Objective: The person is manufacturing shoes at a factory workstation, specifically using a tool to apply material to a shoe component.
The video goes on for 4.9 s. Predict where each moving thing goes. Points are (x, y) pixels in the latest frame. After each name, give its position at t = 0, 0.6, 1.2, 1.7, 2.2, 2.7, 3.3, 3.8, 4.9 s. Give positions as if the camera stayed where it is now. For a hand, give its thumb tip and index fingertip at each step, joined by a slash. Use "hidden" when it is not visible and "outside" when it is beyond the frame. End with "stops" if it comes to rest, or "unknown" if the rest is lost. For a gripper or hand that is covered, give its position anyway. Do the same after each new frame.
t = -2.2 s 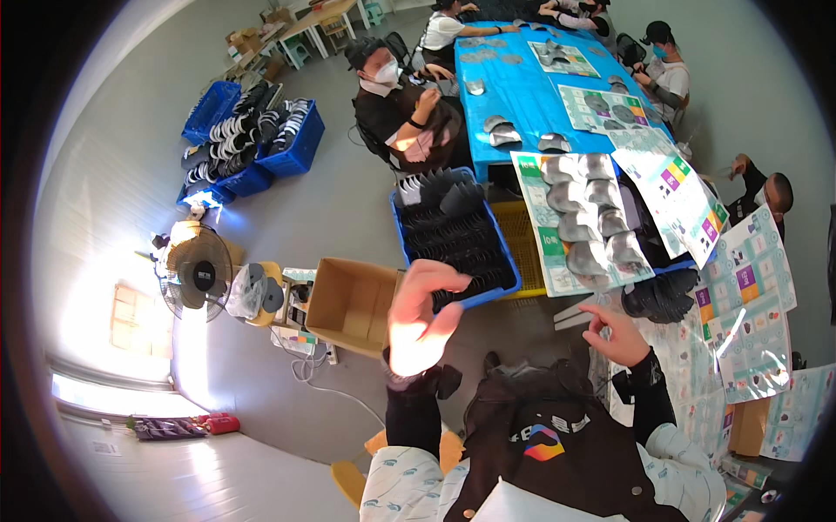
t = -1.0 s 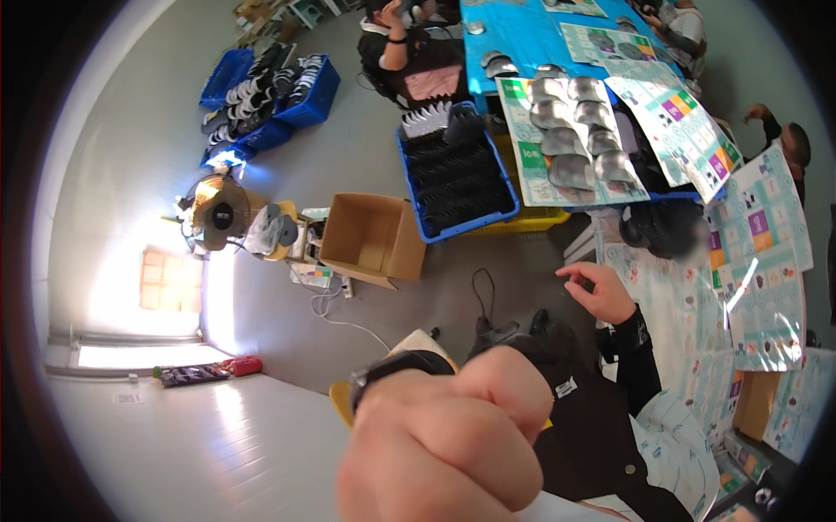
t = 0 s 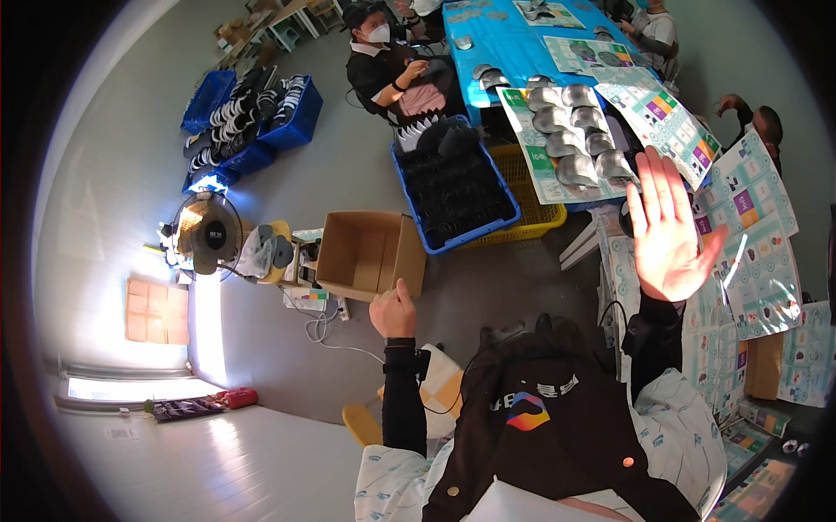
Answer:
black shoe toe cap: (635, 222) (635, 222) (635, 222) (635, 222) (635, 222) (635, 222) (622, 242) (641, 298) (637, 330)
left hand: (401, 280)/(403, 298) (422, 292)/(421, 308) (434, 290)/(431, 304) (439, 293)/(435, 306) (443, 301)/(438, 311) (462, 286)/(457, 292) (522, 252)/(514, 254) (624, 290)/(624, 287) (626, 322)/(624, 311)
right hand: (731, 222)/(669, 155) (615, 226)/(593, 182) (795, 326)/(683, 456) (703, 211)/(581, 174) (602, 198)/(577, 203) (634, 239)/(639, 239) (622, 241)/(625, 249) (634, 300)/(638, 302) (655, 355)/(661, 346)

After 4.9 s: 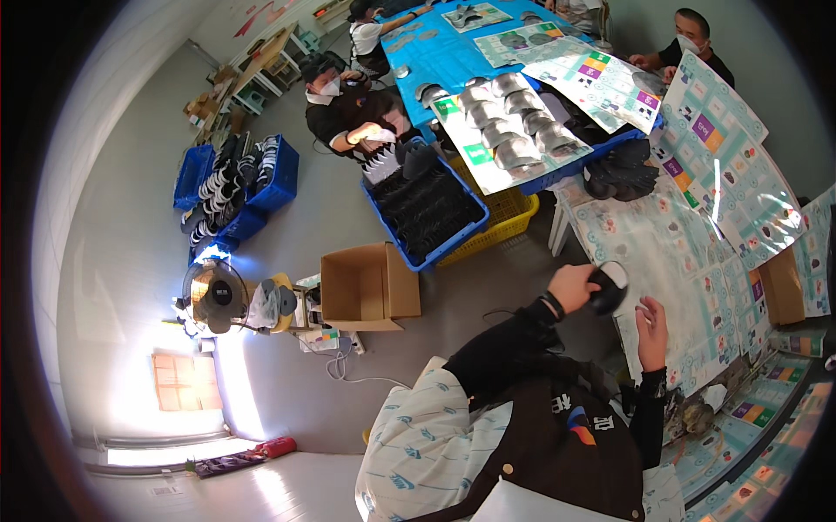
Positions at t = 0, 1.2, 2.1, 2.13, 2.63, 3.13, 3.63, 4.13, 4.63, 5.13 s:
black shoe toe cap: (607, 287) (470, 293) (478, 290) (481, 291) (484, 293) (487, 295) (490, 297) (473, 309) (480, 305) (479, 306)
left hand: (597, 283)/(593, 272) (467, 290)/(465, 283) (474, 289)/(471, 283) (479, 289)/(475, 281) (531, 285)/(529, 279) (544, 281)/(543, 274) (485, 290)/(482, 284) (464, 302)/(465, 298) stops
right hand: (641, 309)/(647, 298) (604, 350)/(605, 348) (602, 338)/(602, 340) (605, 341)/(605, 342) (567, 352)/(576, 357) (637, 287)/(608, 283) (591, 268)/(574, 300) (555, 251)/(535, 270) (564, 251)/(545, 270) (567, 255)/(549, 272)

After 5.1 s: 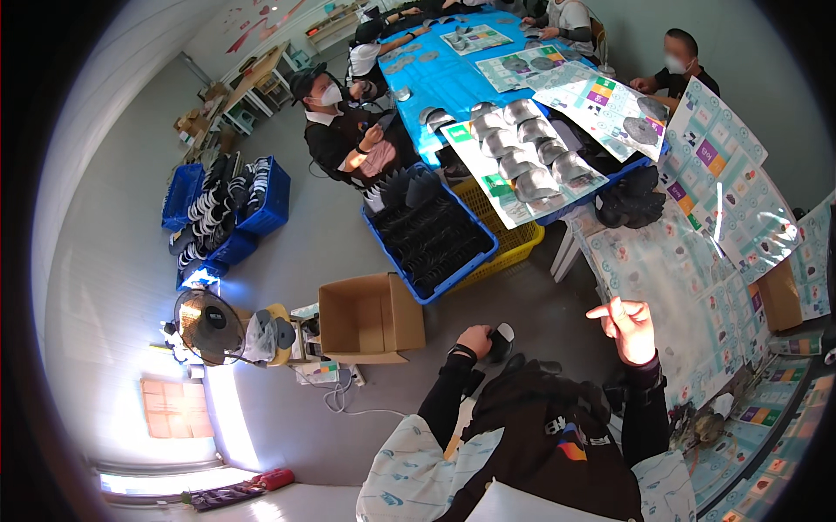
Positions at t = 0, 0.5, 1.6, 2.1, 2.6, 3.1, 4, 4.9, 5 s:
black shoe toe cap: (500, 342) (489, 352) (547, 349) (633, 365) (660, 376) (684, 355) stops
spray gun with red handle: (682, 423) (682, 423) (682, 423) (682, 423) (676, 424) (705, 407) (705, 369) (708, 374) (702, 379)
left hand: (487, 336)/(488, 332) (478, 347)/(478, 340) (534, 338)/(534, 330) (622, 356)/(621, 349) (651, 369)/(648, 366) (675, 346)/(674, 340) (674, 336)/(675, 333) stops
right hand: (613, 295)/(592, 312) (549, 341)/(558, 337) (631, 404)/(640, 394) (676, 416)/(687, 406) (660, 423)/(672, 415) (692, 416)/(695, 407) (699, 377)/(698, 374) (701, 380)/(698, 379) (696, 387)/(693, 386)

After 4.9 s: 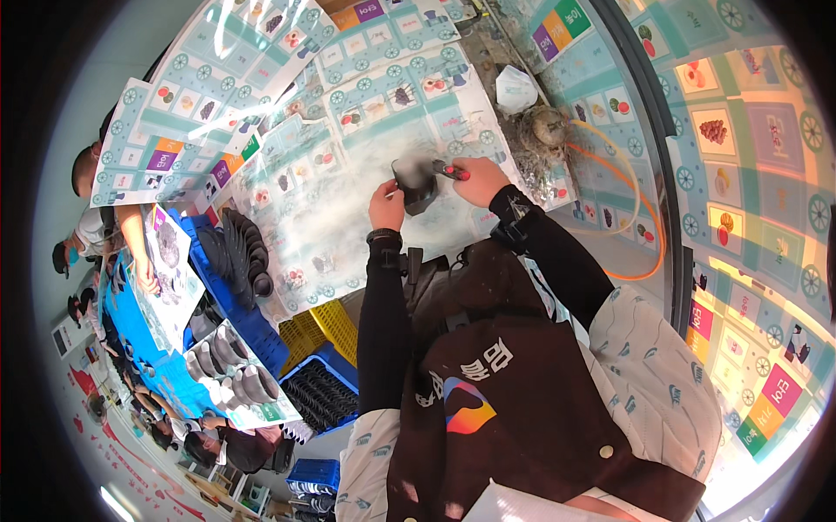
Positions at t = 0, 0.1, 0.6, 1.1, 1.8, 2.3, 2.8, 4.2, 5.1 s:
black shoe toe cap: (415, 185) (416, 186) (415, 185) (418, 185) (411, 186) (411, 186) (411, 186) (256, 385) (226, 436)
spray gun with red handle: (449, 170) (455, 178) (456, 189) (457, 180) (435, 173) (432, 181) (441, 171) hidden (497, 185)
left hand: (397, 188)/(394, 177) (398, 187)/(394, 176) (395, 189)/(393, 178) (405, 185)/(398, 177) (386, 190)/(379, 185) (352, 220)/(350, 214) (355, 225)/(353, 217) (273, 365)/(244, 396) (230, 432)/(230, 445)
right hand: (457, 179)/(456, 174) (466, 183)/(465, 180) (466, 194)/(459, 189) (468, 190)/(464, 185) (442, 183)/(441, 181) (440, 188)/(431, 180) (447, 181)/(439, 178) (472, 180)/(465, 173) (303, 262)/(305, 254)

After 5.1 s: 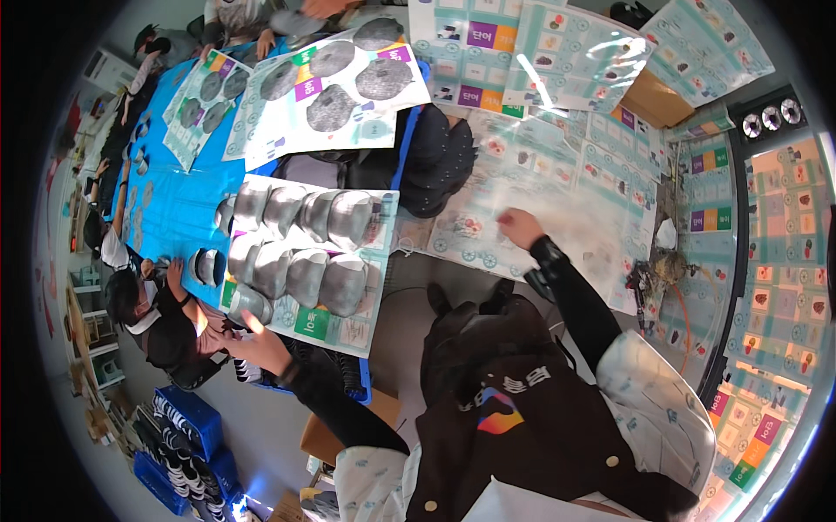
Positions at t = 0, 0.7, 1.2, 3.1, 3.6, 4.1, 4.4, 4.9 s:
black shoe toe cap: (248, 307) (224, 294) hidden hidden hidden hidden hidden hidden
black shoe toe cap: (421, 202) (405, 222) (466, 253) (546, 290) (557, 265) (582, 236) (583, 235) (589, 236)
spray gun with red handle: (640, 282) (640, 282) (640, 282) (640, 282) (640, 282) (641, 269) (616, 241) (614, 240)
left hand: (244, 307)/(218, 322) (374, 317)/(368, 306) (455, 252)/(461, 248) (544, 301)/(531, 283) (543, 263)/(531, 261) (565, 232)/(558, 226) (565, 226)/(557, 220) (569, 226)/(562, 222)
right hand: (499, 223)/(501, 218) (414, 214)/(415, 207) (490, 266)/(496, 260) (674, 259)/(670, 269) (614, 287)/(623, 273) (643, 282)/(643, 266) (625, 252)/(618, 250) (624, 248)/(619, 245)

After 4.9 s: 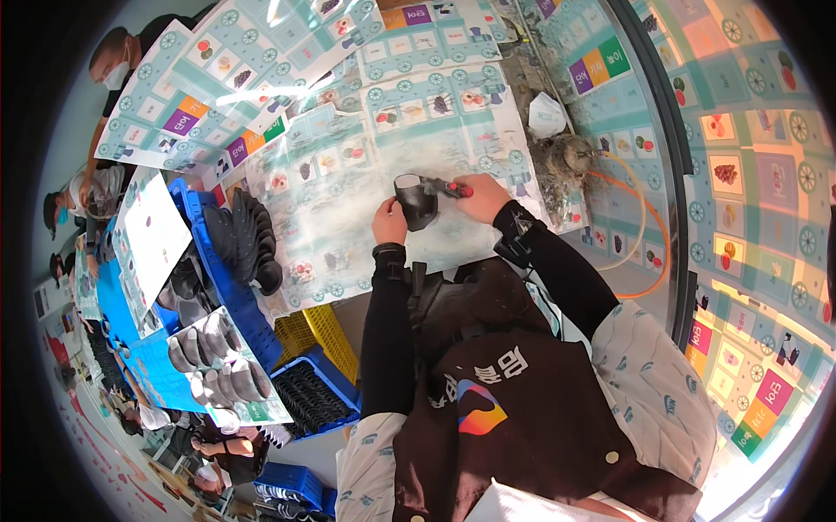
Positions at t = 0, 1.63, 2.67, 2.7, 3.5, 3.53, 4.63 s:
black shoe toe cap: (415, 201) (432, 201) (423, 196) (423, 196) (423, 196) (423, 196) (390, 196)
spray gun with red handle: (447, 188) hidden (441, 184) (435, 184) (429, 198) (429, 200) (515, 189)
left hand: (396, 196)/(393, 192) (406, 195)/(401, 189) (373, 213)/(368, 207) (368, 220)/(362, 213) (354, 229)/(349, 222) (353, 229)/(349, 222) (410, 194)/(353, 186)
right hand: (460, 194)/(457, 191) (474, 183)/(479, 180) (456, 196)/(459, 200) (453, 195)/(455, 201) (447, 197)/(440, 193) (447, 199)/(439, 194) (529, 191)/(527, 166)

